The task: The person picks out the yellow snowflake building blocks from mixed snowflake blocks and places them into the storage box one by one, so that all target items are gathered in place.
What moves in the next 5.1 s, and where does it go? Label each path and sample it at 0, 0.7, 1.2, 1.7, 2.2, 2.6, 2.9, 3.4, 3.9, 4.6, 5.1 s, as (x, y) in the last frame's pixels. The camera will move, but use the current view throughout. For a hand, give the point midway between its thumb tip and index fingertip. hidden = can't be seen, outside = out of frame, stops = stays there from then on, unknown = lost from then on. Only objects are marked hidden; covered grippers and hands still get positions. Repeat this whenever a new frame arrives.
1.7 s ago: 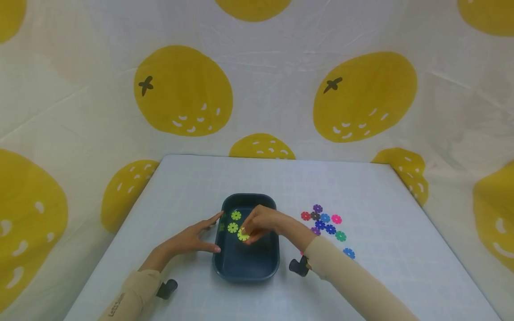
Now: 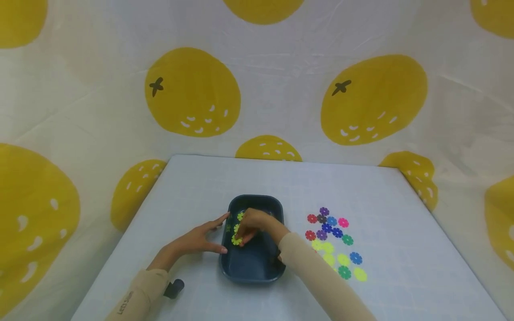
yellow snowflake block: (328, 248) (328, 248) (328, 248) (328, 248) (328, 248) (328, 248) (328, 248) (329, 246) (332, 245) (331, 240) (321, 239)
right hand: (236, 238) (235, 238) (234, 229) (280, 232) (333, 248) (331, 249) (329, 249) (328, 249) (331, 249) (330, 242) (322, 239)

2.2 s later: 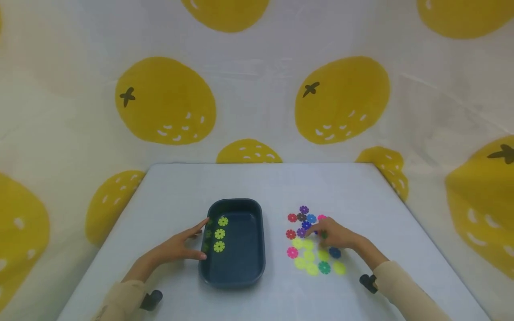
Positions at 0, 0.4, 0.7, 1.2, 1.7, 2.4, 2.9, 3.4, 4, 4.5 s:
yellow snowflake block: (308, 244) (308, 244) (308, 244) (309, 243) (311, 242) (310, 237) (301, 237) (294, 237) (288, 239) (286, 239)
right hand: (311, 245) (310, 246) (309, 246) (308, 246) (310, 245) (309, 239) (301, 237) (293, 237) (287, 239) (284, 238)

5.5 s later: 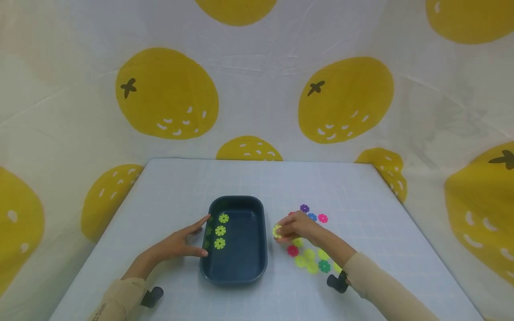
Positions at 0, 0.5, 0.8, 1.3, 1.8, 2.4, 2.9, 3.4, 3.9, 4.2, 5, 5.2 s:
yellow snowflake block: (277, 231) (263, 231) (254, 232) (239, 233) (226, 233) (218, 237) (218, 255) stops
right hand: (273, 232) (259, 232) (249, 233) (234, 236) (220, 235) (213, 239) (215, 255) (215, 251) (248, 225) (278, 234) (299, 245) (298, 244)

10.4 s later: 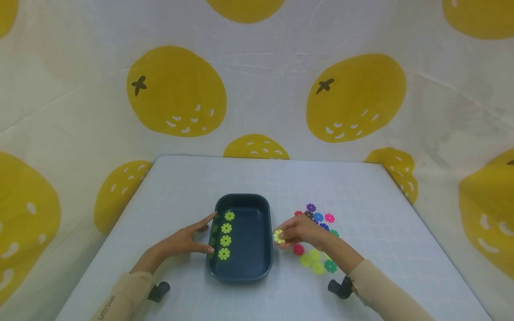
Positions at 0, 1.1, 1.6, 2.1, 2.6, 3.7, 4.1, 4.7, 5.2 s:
yellow snowflake block: (279, 236) (260, 243) (253, 243) (247, 242) (239, 241) (223, 255) (222, 269) stops
right hand: (275, 238) (255, 245) (248, 245) (240, 245) (233, 244) (220, 257) (221, 268) (219, 251) (277, 243)

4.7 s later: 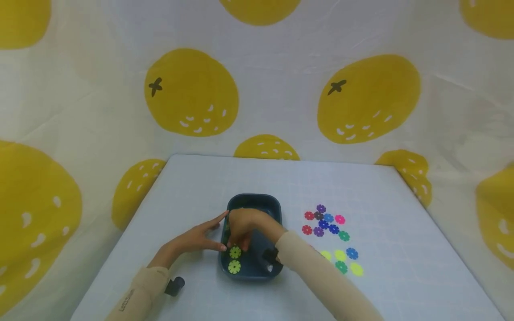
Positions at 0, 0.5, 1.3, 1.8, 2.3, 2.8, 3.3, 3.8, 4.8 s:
right hand: (231, 248) (288, 241) (363, 270) (358, 272) (358, 269) (359, 270) (359, 274) (364, 276) (369, 275)

